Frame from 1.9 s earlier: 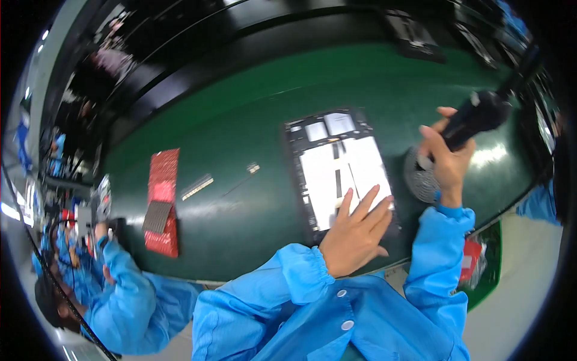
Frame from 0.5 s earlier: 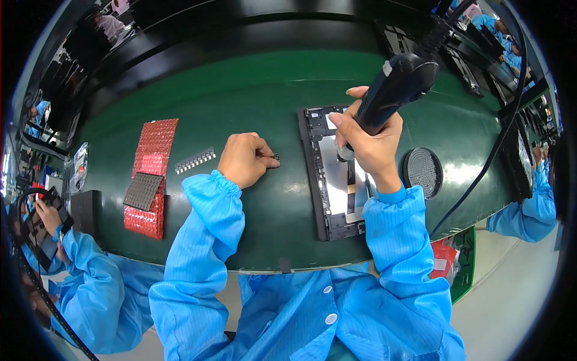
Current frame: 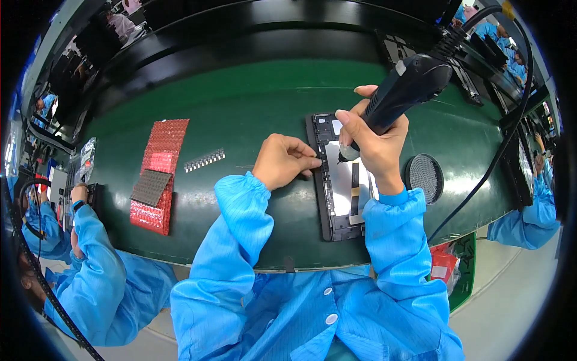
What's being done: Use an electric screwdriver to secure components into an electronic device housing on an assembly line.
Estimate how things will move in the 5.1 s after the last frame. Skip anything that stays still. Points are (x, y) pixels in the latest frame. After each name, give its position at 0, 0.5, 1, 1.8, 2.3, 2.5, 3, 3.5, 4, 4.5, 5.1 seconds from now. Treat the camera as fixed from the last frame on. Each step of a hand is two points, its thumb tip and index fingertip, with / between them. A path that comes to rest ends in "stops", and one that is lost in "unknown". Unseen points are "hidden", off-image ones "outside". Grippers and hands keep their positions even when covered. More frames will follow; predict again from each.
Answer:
black electric screwdriver: (398, 96) (389, 92) (374, 90) (366, 93) (481, 145) (474, 144) (466, 142) (476, 146) (395, 88) (386, 89) (390, 92)
black tablet housing with silver panels: (344, 177) (344, 177) (344, 177) (344, 177) (344, 177) (344, 177) (344, 177) (344, 177) (344, 177) (344, 177) (358, 180)
left hand: (315, 162)/(312, 158) (323, 155)/(321, 151) (320, 156)/(316, 156) (277, 163)/(275, 150) (280, 167)/(279, 159) (277, 166)/(273, 159) (290, 160)/(289, 156) (302, 166)/(304, 162) (273, 141)/(273, 137) (275, 143)/(277, 136) (361, 253)/(368, 234)
right hand: (340, 115)/(354, 91) (330, 114)/(343, 91) (318, 112)/(332, 90) (313, 125)/(324, 101) (446, 140)/(457, 131) (440, 138)/(451, 131) (430, 141)/(442, 130) (436, 138)/(448, 129) (335, 112)/(349, 89) stops

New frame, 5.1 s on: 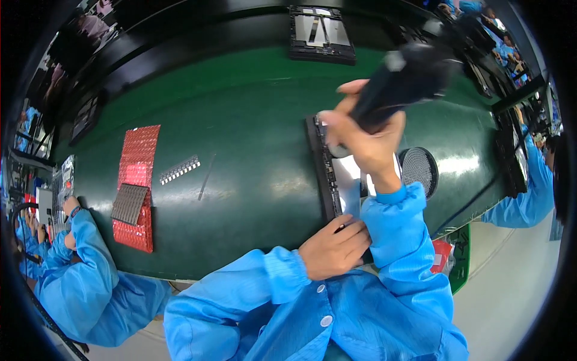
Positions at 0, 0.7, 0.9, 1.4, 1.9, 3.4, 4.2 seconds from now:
black electric screwdriver: (395, 88) (417, 131) (409, 137) (386, 135) (495, 145) (469, 143) (425, 103)
black tablet housing with silver panels: (353, 180) (229, 48) (231, 34) stops
black tablet housing with silver panels: (320, 34) (320, 34) (320, 34) (315, 25) (360, 144) (351, 182) (351, 182)
left hand: (358, 257)/(366, 238) (214, 91)/(211, 87) (240, 78)/(245, 71) (280, 56)/(290, 39) (315, 202)/(336, 184) (283, 203)/(279, 196) (318, 161)/(313, 160)
right hand: (327, 117)/(343, 88) (364, 148)/(380, 123) (361, 155)/(375, 131) (357, 156)/(368, 141) (456, 137)/(464, 128) (435, 140)/(446, 131) (347, 126)/(365, 98)

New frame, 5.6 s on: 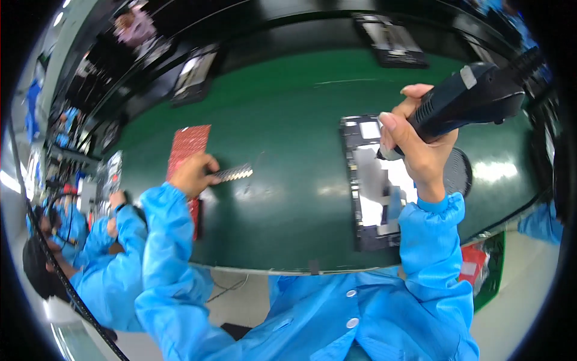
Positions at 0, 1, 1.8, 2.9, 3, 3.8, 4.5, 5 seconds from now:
black electric screwdriver: (453, 105) (503, 138) (506, 143) (513, 156) (512, 153) (383, 76) (379, 86) (454, 94)
strip of small metal clips: (231, 174) (323, 182) (321, 188) (316, 182) (311, 183) (283, 160) (283, 160) (280, 165)
left hand: (216, 183)/(213, 170) (315, 183)/(324, 170) (293, 206)/(289, 187) (296, 197)/(285, 195) (291, 199)/(284, 196) (292, 171)/(289, 167) (278, 167)/(282, 161) (365, 257)/(374, 234)
right hand: (384, 117)/(399, 91) (468, 134)/(480, 124) (475, 133)/(485, 124) (482, 135)/(494, 122) (484, 135)/(495, 115) (325, 116)/(336, 88) (320, 127)/(331, 102) (392, 103)/(410, 73)

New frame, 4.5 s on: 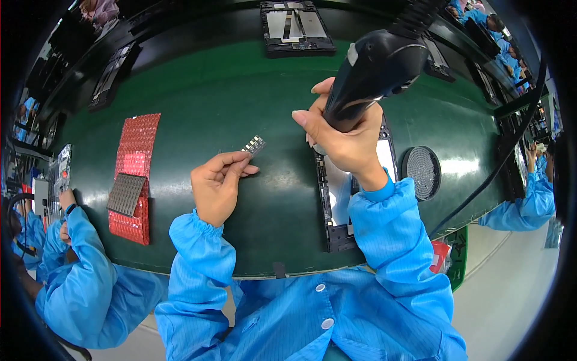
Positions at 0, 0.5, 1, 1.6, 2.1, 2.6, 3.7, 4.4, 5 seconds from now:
black electric screwdriver: (370, 79) (451, 99) (408, 148) (378, 152) (380, 123) (492, 134) (470, 127) (483, 140) (398, 79)
black tablet housing with silver panels: (355, 180) (349, 175) (362, 76) (229, 41) stops
black tablet housing with silver panels: (296, 29) (296, 29) (296, 29) (269, 24) (246, 26) (360, 166) (356, 176) stops
left hand: (242, 160)/(247, 154) (336, 256)/(346, 233) (348, 115)/(356, 94) (243, 62)/(253, 46) (215, 30)/(220, 11) (328, 240)/(341, 207) (319, 169)/(317, 161) (311, 159)/(309, 157) (319, 150)/(313, 147)
right hand: (298, 117)/(314, 91) (386, 99)/(408, 71) (346, 168)/(368, 136) (354, 171)/(370, 155) (368, 146)/(381, 131) (458, 123)/(468, 113) (442, 119)/(451, 117) (444, 128)/(457, 114) (330, 110)/(346, 86)

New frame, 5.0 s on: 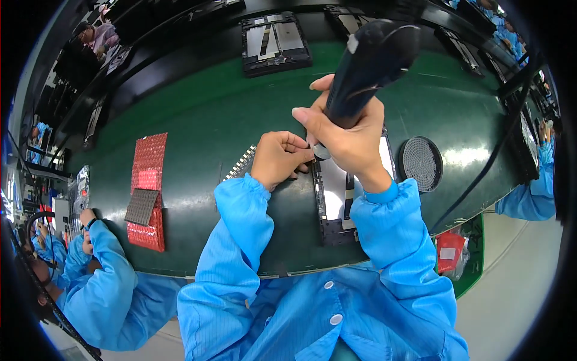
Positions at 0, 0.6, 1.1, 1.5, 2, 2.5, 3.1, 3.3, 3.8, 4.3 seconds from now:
black electric screwdriver: (365, 72) (346, 80) (393, 75) (482, 115) (461, 105) (477, 118) (374, 67) (349, 63) (344, 65) (332, 76)
strip of small metal clips: (240, 164) (240, 164) (241, 167) (255, 177) (256, 188) (257, 180) (259, 177) (267, 173) (265, 169) (259, 168)
left hand: (312, 152)/(307, 150) (311, 153)/(308, 154) (247, 176)/(238, 168) (251, 187)/(240, 173) (242, 197)/(234, 186) (241, 194)/(236, 180) (244, 183)/(243, 178) (246, 179)/(245, 177) (243, 178)/(238, 175) (237, 184)/(235, 178)
right hand: (300, 114)/(315, 88) (289, 121)/(302, 98) (317, 110)/(334, 76) (442, 107)/(451, 101) (424, 105)/(435, 99) (439, 109)/(449, 100) (303, 107)/(317, 81) (292, 99)/(305, 78) (289, 103)/(303, 84) (282, 117)/(291, 94)

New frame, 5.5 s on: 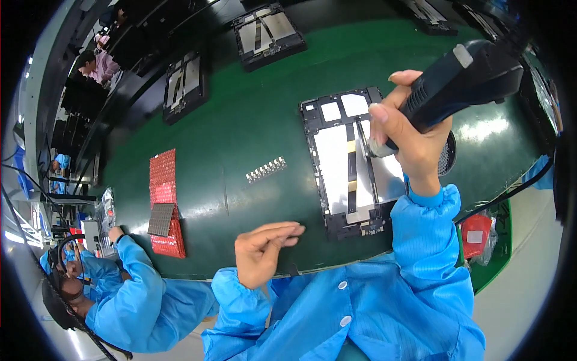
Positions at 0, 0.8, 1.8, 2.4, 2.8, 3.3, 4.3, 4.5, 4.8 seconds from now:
black electric screwdriver: (448, 88) (459, 102) (369, 119) (369, 106) (493, 87) (474, 79) (498, 93) (478, 87) (403, 64)
black tablet housing with silver panels: (352, 162) (349, 160) (267, 37) stops
black tablet housing with silver panels: (268, 36) (268, 36) (239, 45) (212, 46) (329, 126) (357, 156) (357, 161) stops
left hand: (284, 232)/(294, 226) (336, 240)/(340, 218) (233, 77)/(231, 65) (169, 64)/(168, 45) (275, 185)/(297, 141) (365, 234)/(372, 226) (280, 184)/(275, 178) (303, 168)/(302, 165) (316, 146)/(311, 145)
right hand: (374, 110)/(387, 81) (384, 125)/(402, 87) (347, 143)/(359, 117) (352, 137)/(366, 123) (441, 88)/(453, 71) (435, 81)/(446, 72) (451, 81)/(462, 70) (417, 85)/(432, 62) (318, 107)/(333, 71)

